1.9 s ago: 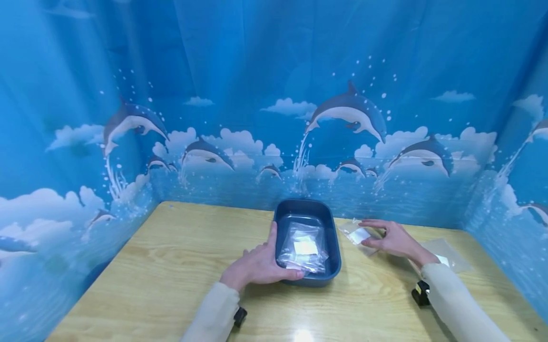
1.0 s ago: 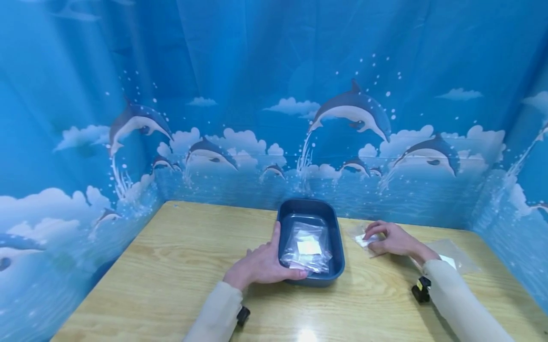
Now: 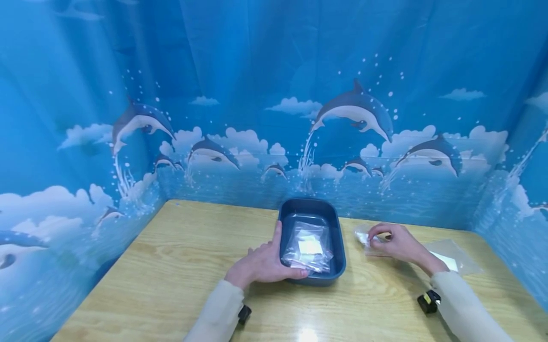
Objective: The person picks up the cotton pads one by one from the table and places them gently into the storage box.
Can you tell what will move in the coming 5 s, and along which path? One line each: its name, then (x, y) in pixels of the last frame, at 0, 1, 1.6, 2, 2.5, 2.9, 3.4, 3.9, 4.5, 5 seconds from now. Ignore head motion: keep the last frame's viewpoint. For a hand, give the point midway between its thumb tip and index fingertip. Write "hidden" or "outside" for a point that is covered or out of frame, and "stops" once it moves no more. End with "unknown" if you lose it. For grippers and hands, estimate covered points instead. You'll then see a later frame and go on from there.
small clear bag with white cotton pad: (367, 238) (352, 221) (328, 215) (314, 214) (307, 216) (309, 225) stops
right hand: (369, 243) (352, 223) (330, 218) (317, 219) (310, 220) (305, 221) (314, 219) (341, 226) (373, 232) (401, 234)

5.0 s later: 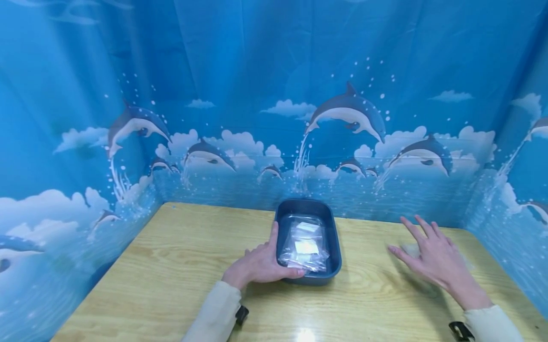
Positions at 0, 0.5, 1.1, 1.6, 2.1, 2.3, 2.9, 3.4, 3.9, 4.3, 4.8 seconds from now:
larger clear bag with white cotton pad: (436, 257) (436, 257) (436, 257) (433, 260) (426, 262) (424, 263) (417, 261) (404, 252) (395, 245) (385, 242) (367, 236)
right hand: (395, 232) (411, 235) (428, 240) (425, 260) (422, 265) (420, 266) (418, 263) (408, 255) (400, 250) (391, 246) (374, 240)

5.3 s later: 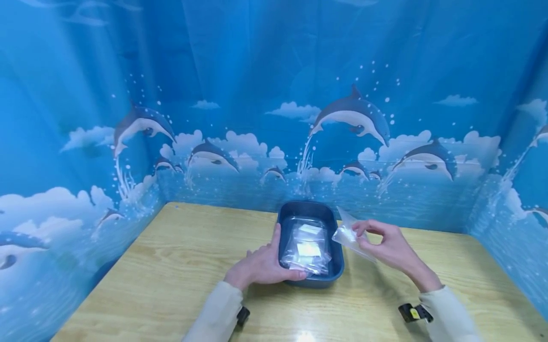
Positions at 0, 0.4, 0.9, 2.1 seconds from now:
larger clear bag with white cotton pad: (351, 236) (338, 233) (327, 233) (305, 242)
right hand: (359, 240) (346, 240) (334, 239) (305, 251)

